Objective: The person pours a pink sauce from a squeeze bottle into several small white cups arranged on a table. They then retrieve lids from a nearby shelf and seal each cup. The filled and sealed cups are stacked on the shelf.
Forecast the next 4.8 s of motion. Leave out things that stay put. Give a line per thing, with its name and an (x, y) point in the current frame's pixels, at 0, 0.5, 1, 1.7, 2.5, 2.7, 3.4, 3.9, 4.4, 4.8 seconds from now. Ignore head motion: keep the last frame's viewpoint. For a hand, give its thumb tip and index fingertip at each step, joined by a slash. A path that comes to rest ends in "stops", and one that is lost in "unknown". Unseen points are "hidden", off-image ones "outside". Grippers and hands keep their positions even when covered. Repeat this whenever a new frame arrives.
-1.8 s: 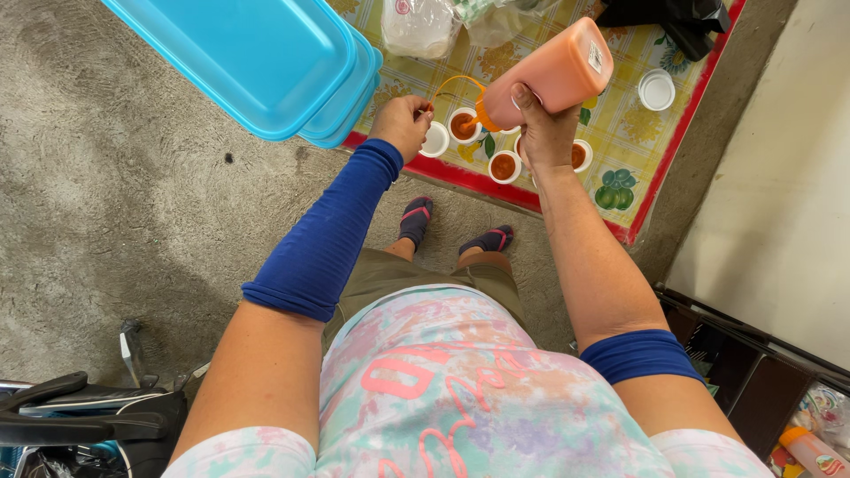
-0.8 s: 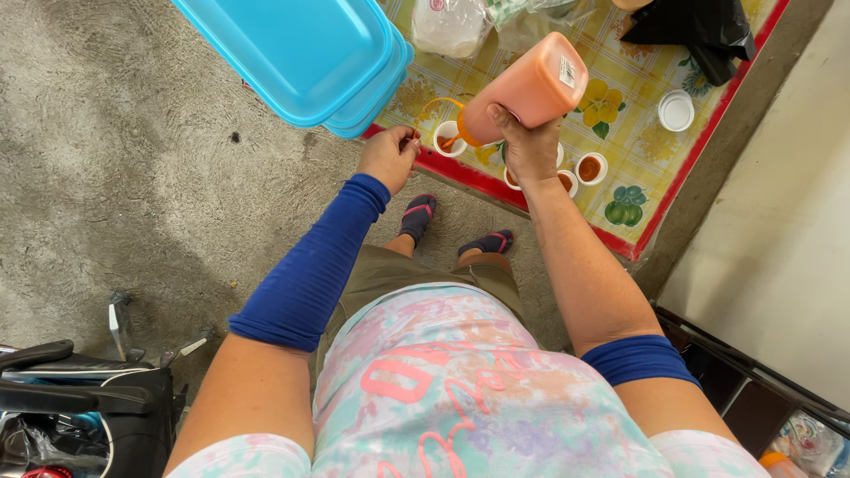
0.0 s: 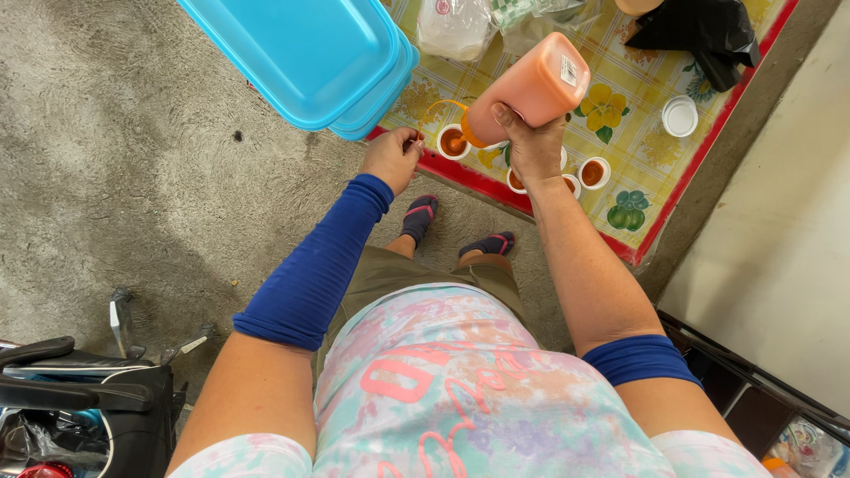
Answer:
pink sauce squeeze bottle with orange cap: (526, 93) (564, 101) (600, 125) (590, 231) (563, 160) stops
small white sauce cup: (482, 139) (482, 139) (482, 139) (474, 244) (383, 218) (396, 201) (416, 250) (512, 249) (602, 294) (617, 315)
round white cup lid: (680, 116) (680, 116) (680, 116) (680, 116) (680, 116) (503, 120) (533, 263) (654, 247) outside outside
left hand: (421, 142)/(421, 140) (458, 122)/(457, 115) (459, 168)/(451, 138) (495, 245)/(493, 220) (408, 231)/(392, 204) (429, 221)/(413, 193) (471, 247)/(469, 238) (496, 241)/(499, 228) (545, 267)/(539, 264) (549, 276)/(542, 275)
right hand: (497, 111)/(515, 92) (574, 93)/(548, 87) (636, 116)/(593, 103) (641, 217)/(578, 212) (529, 158)/(541, 138) (510, 155)/(524, 114) (556, 261)/(584, 246) (549, 238)/(565, 214) (547, 288)/(572, 250) (572, 296)/(594, 273)

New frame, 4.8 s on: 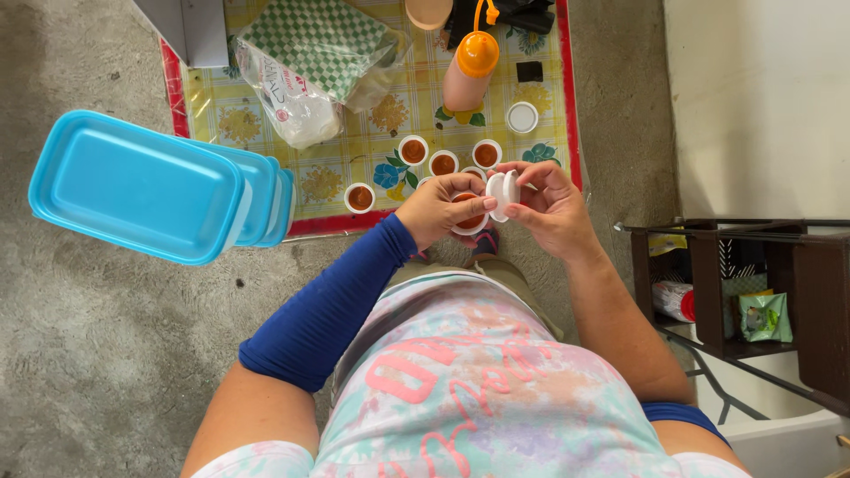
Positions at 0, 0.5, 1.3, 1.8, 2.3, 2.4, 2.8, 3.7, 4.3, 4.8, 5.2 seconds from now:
small white sauce cup: (466, 212) (490, 221) (720, 309) (783, 435) outside outside outside outside outside outside outside
round white cup lid: (498, 197) (535, 209) (763, 333) (824, 461) outside outside outside outside outside outside outside
round white cup lid: (511, 194) (554, 243) (673, 380) (746, 463) outside outside outside outside outside (798, 462) (777, 447)
left hand: (490, 200)/(489, 202) (514, 206)/(515, 206) (751, 294)/(759, 291) (812, 431)/(817, 428) outside/(843, 473) outside outside outside outside outside outside
right hand: (513, 209)/(524, 176) (555, 209)/(549, 210) (723, 355)/(758, 356) (792, 457)/(767, 433) outside outside outside outside (848, 469)/(833, 447) (817, 472)/(818, 445) (794, 460)/(794, 448)

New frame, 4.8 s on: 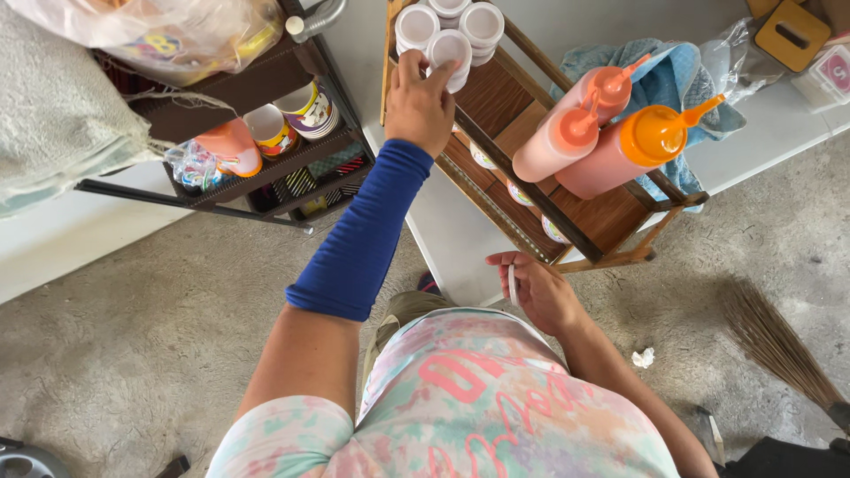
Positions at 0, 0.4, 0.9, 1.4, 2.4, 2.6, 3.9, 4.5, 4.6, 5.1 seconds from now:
small white sauce cup: (449, 54) (436, 32) hidden hidden hidden hidden hidden hidden hidden (334, 103)
small white sauce cup: outside outside outside outside outside outside (367, 416) (431, 346) (422, 317) (356, 34)
round white cup lid: (449, 50) (436, 30) hidden hidden hidden hidden hidden hidden hidden (334, 100)
round white cup lid: (513, 284) (506, 293) (495, 259) (309, 459) outside outside (370, 408) (432, 340) (423, 312) (355, 30)
left hand: (443, 96)/(455, 64) (420, 57)/(436, 28) (455, 201)/(449, 181) (299, 468)/(283, 457) outside outside (350, 407)/(364, 387) (418, 337)/(427, 328) (410, 307)/(414, 300) (349, 18)/(337, 20)
right hand: (518, 268)/(493, 265) (513, 282)/(506, 273) (525, 239)/(497, 244) (326, 463)/(319, 451) outside outside (354, 387)/(370, 394) (427, 316)/(432, 328) (436, 299)/(430, 302) (407, 321)/(407, 311)

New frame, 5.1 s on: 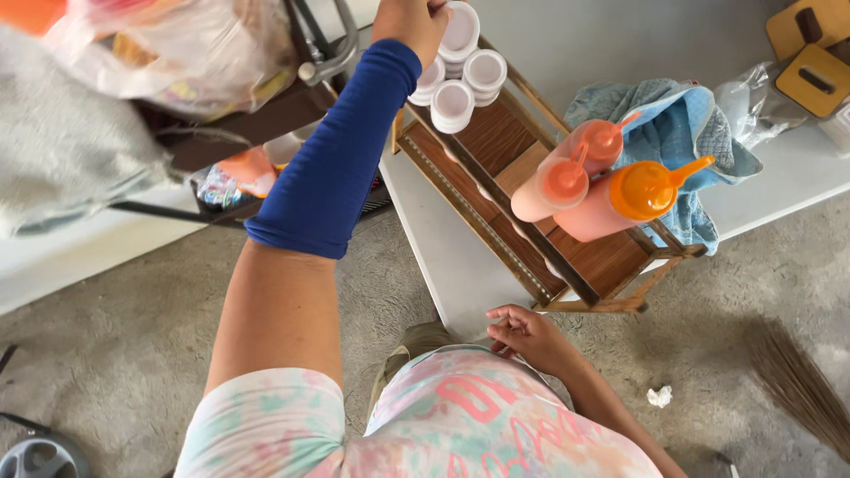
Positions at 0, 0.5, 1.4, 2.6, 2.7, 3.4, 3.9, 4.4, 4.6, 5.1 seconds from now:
small white sauce cup: (456, 29) (507, 146) (504, 125) stops
round white cup lid: (456, 25) (507, 146) (504, 122) stops
left hand: (452, 12)/(437, 14) (523, 113)/(518, 118) (496, 142)/(498, 125) outside outside outside outside outside outside outside
right hand: (492, 331)/(486, 319) (485, 320)/(482, 305) (493, 324)/(492, 306) (394, 456)/(406, 451) (380, 476)/(383, 470) outside outside outside outside outside

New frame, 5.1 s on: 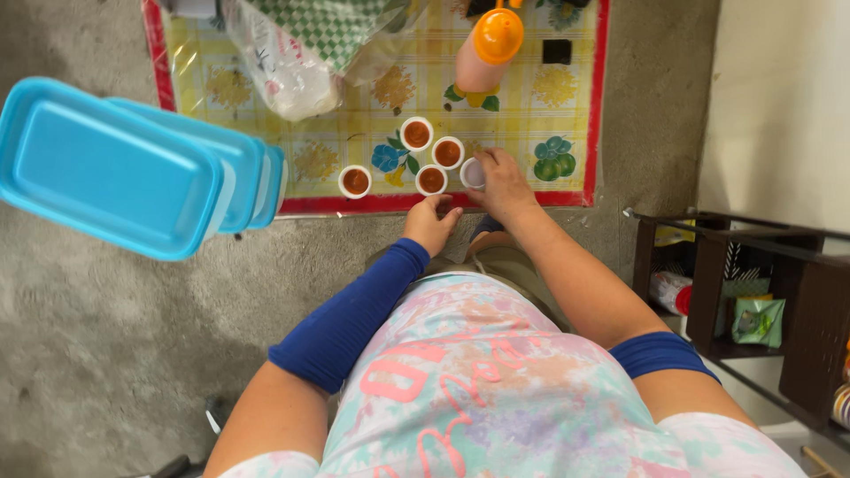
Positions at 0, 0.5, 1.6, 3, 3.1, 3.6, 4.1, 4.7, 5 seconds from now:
small white sauce cup: (474, 175) (555, 217) outside outside outside outside outside outside hidden
round white cup lid: (474, 173) (576, 221) outside outside outside outside outside outside hidden
left hand: (459, 211)/(450, 200) (506, 210)/(512, 207) outside outside outside outside outside outside (716, 400)/(696, 397)
right hand: (470, 192)/(476, 153) (531, 231)/(550, 188) outside outside outside outside outside outside outside

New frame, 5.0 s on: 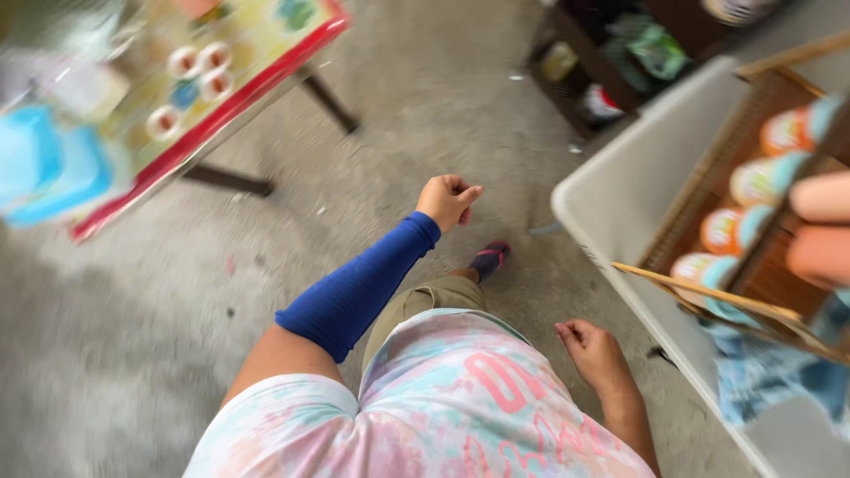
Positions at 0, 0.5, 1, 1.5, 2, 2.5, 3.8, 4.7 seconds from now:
pink sauce squeeze bottle with orange cap: (197, 5) (197, 5) (197, 5) (197, 5) (197, 5) (197, 5) (197, 5) (175, 1)
small white sauce cup: (163, 122) (163, 122) (183, 161) (141, 105) (112, 72) (130, 79) (167, 135) (152, 138)
short stack of empty white cups: hidden hidden hidden (106, 83) (95, 45) (216, 83) outside outside
empty small white cup: hidden hidden hidden hidden hidden (230, 151) (292, 144) (264, 117)
left hand: (478, 188)/(472, 200) (260, 210)/(258, 210) (239, 194)/(215, 163) (252, 189)/(238, 149) (243, 171)/(227, 126) (236, 173)/(214, 134) (221, 193)/(207, 164) (246, 47)/(225, 27)
right hand: (558, 328)/(561, 334) (412, 249)/(423, 248) (303, 213)/(310, 207) (250, 188)/(241, 141) (265, 172)/(254, 135) (291, 166)/(290, 131) (291, 157)/(290, 129) (290, 119)/(290, 113)

